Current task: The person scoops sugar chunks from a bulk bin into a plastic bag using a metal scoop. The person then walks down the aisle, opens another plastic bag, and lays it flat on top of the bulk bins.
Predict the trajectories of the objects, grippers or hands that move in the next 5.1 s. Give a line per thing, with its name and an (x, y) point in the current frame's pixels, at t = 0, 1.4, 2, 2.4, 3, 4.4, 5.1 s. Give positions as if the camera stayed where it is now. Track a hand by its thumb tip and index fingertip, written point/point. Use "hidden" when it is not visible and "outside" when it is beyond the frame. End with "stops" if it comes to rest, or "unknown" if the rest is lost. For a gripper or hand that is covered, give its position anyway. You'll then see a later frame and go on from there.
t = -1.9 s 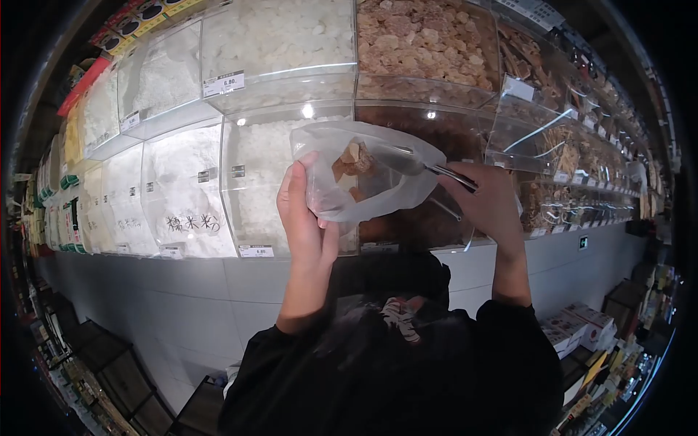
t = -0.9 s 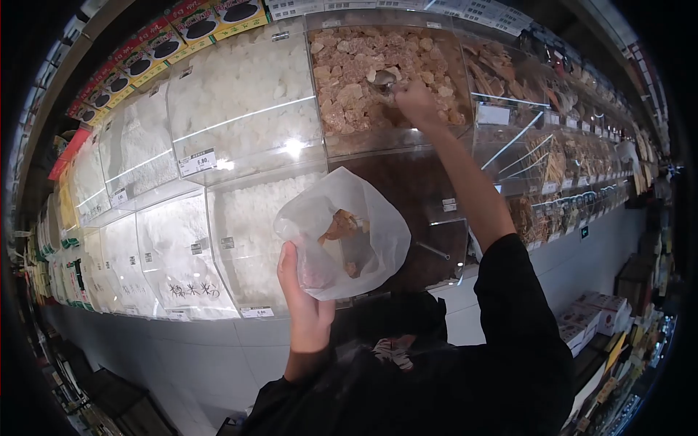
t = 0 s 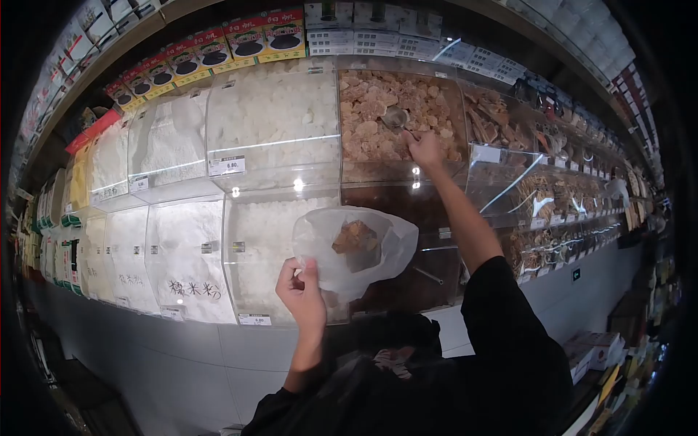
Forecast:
translucent plastic bag of brown sugar chunks: (354, 249) (362, 256) (354, 240) (357, 233) (356, 245) (364, 256) (354, 245)
metal scoop: (396, 118) (367, 255) (438, 161) (391, 134) (386, 119) (371, 259) (420, 201)
left hand: (311, 259)/(313, 265) (319, 259)/(330, 273) (308, 248)/(317, 256) (316, 243)/(326, 242) (305, 261)/(315, 259) (318, 258)/(328, 241) (307, 245)/(320, 234)
right hand: (405, 132)/(412, 143) (399, 271)/(410, 265) (468, 191)/(474, 200) (406, 142)/(413, 152) (389, 112)/(396, 120) (413, 270)/(423, 271) (469, 224)/(473, 225)

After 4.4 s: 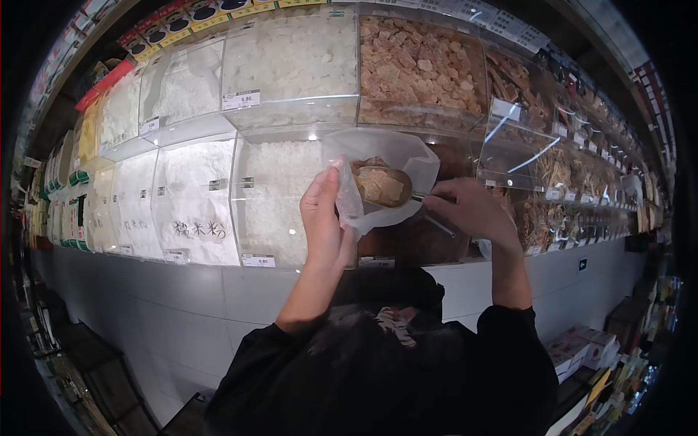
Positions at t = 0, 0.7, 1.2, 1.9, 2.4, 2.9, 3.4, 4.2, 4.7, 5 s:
translucent plastic bag of brown sugar chunks: (378, 174) (369, 163) (369, 152) (370, 168) (380, 174) (374, 166) (381, 171) (376, 183) (360, 181) (371, 171)
metal scoop: (385, 186) (421, 107) (407, 55) (417, 55) (432, 76) (407, 52) (428, 58) (382, 181) (399, 159) (468, 88)
left hand: (329, 171)/(342, 158) (318, 159)/(334, 151) (322, 158)/(335, 152) (313, 162)/(328, 163) (323, 166)/(338, 166) (322, 158)/(335, 163) (328, 164)/(344, 167) (318, 172)/(337, 157) (298, 172)/(316, 156) (310, 163)/(324, 149)
right hand: (429, 200)/(439, 205) (490, 152)/(494, 157) (420, 75)/(431, 84) (428, 75)/(432, 88) (443, 92)/(452, 106) (411, 63)/(410, 73) (435, 73)/(433, 87) (408, 200)/(414, 211) (437, 187)/(442, 190) (484, 129)/(482, 147)

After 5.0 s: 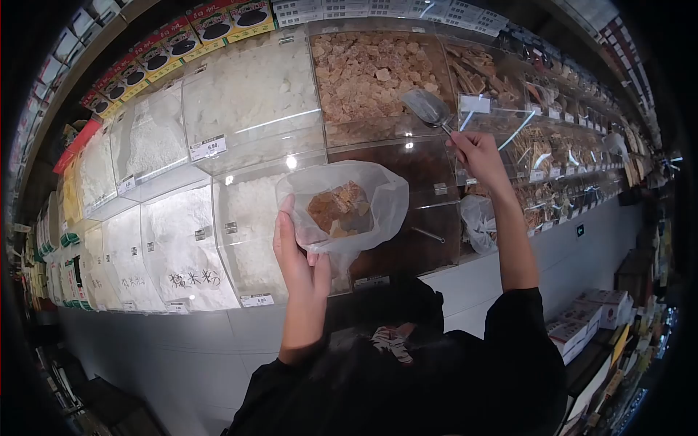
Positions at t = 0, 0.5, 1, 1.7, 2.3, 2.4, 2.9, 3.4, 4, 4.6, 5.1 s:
translucent plastic bag of brown sugar chunks: (342, 209) (336, 193) (330, 198) (330, 216) (333, 221) (332, 217) (338, 212) (343, 214) (358, 244) (401, 166) (408, 176)
metal scoop: (426, 108) (390, 88) (382, 74) (396, 197) (349, 211) (363, 206) (377, 70) (362, 75) stops
left hand: (281, 215)/(293, 195) (283, 200)/(294, 190) (274, 204)/(288, 198) (286, 212)/(302, 214) (282, 221)/(300, 216) (282, 218)/(301, 215) (284, 216)/(304, 210) (283, 209)/(297, 212) (323, 252)/(304, 233) (375, 185)/(396, 176) (406, 199)/(396, 177)
right hand: (453, 137)/(454, 155) (393, 87)/(401, 95) (380, 82)/(385, 90) (436, 204)/(435, 218) (378, 231)/(386, 225) (397, 223)/(402, 214) (393, 86)/(394, 100) (382, 249)/(389, 177) (329, 210)/(325, 206) (383, 127)/(385, 149) (441, 156)/(451, 146)

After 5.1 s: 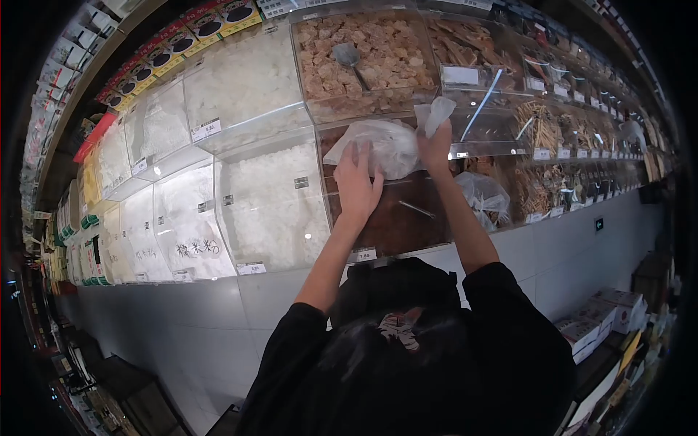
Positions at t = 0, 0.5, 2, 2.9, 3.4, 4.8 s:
translucent plastic bag of brown sugar chunks: (384, 146) (408, 146) (455, 140) (455, 140) (455, 140) hidden
left hand: (379, 168)/(367, 147) (408, 161)/(403, 142) (528, 244)/(522, 244) (570, 224)/(564, 224) (602, 224)/(599, 224) (638, 135)/(636, 129)
right hand: (422, 127)/(432, 116) (433, 186)/(443, 169) (538, 287)/(534, 290) (564, 294)/(561, 296) (623, 245)/(621, 245) (635, 164)/(633, 164)

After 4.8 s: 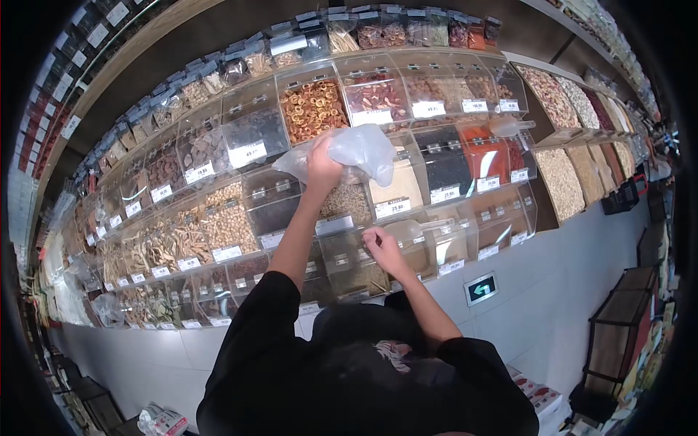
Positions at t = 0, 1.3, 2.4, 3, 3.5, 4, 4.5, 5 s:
clear plastic bag with green print: (344, 155) (359, 208) (307, 107) (298, 72) (298, 66) (296, 52) (275, 13) (314, 39)
left hand: (345, 156)/(338, 140) (337, 196)/(334, 187) (270, 92)/(268, 95) (239, 45)/(237, 47) (233, 29)/(230, 31) (220, 1)/(217, 5) outside (264, 74)/(257, 67)
right hand: (369, 239)/(368, 239) (408, 176)/(385, 169) (337, 87)/(341, 87) (337, 20)/(344, 21) (347, 2)/(349, 6) outside outside (403, 21)/(403, 21)

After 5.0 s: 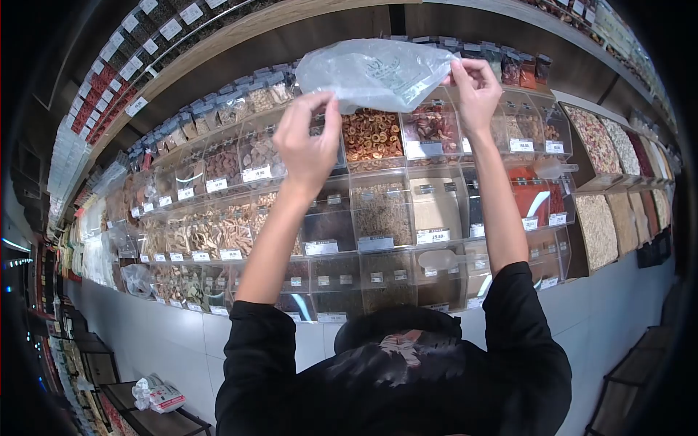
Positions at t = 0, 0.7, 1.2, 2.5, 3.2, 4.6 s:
clear plastic bag with green print: (376, 74) (390, 122) (346, 59) (362, 197) (369, 194) (369, 160)
dried fruit slice: hidden (312, 103) (312, 103) (320, 105) (359, 115) hidden
left hand: (332, 100)/(327, 94) (335, 162)/(336, 161) (256, 46)/(255, 46) (322, 106)/(316, 100) (360, 113)/(358, 109) (338, 139)/(328, 119)
right hand: (455, 63)/(456, 62) (470, 130)/(470, 128) (433, 10)/(432, 11) (407, 181)/(410, 176) (409, 182)/(410, 175) (383, 66)/(391, 77)

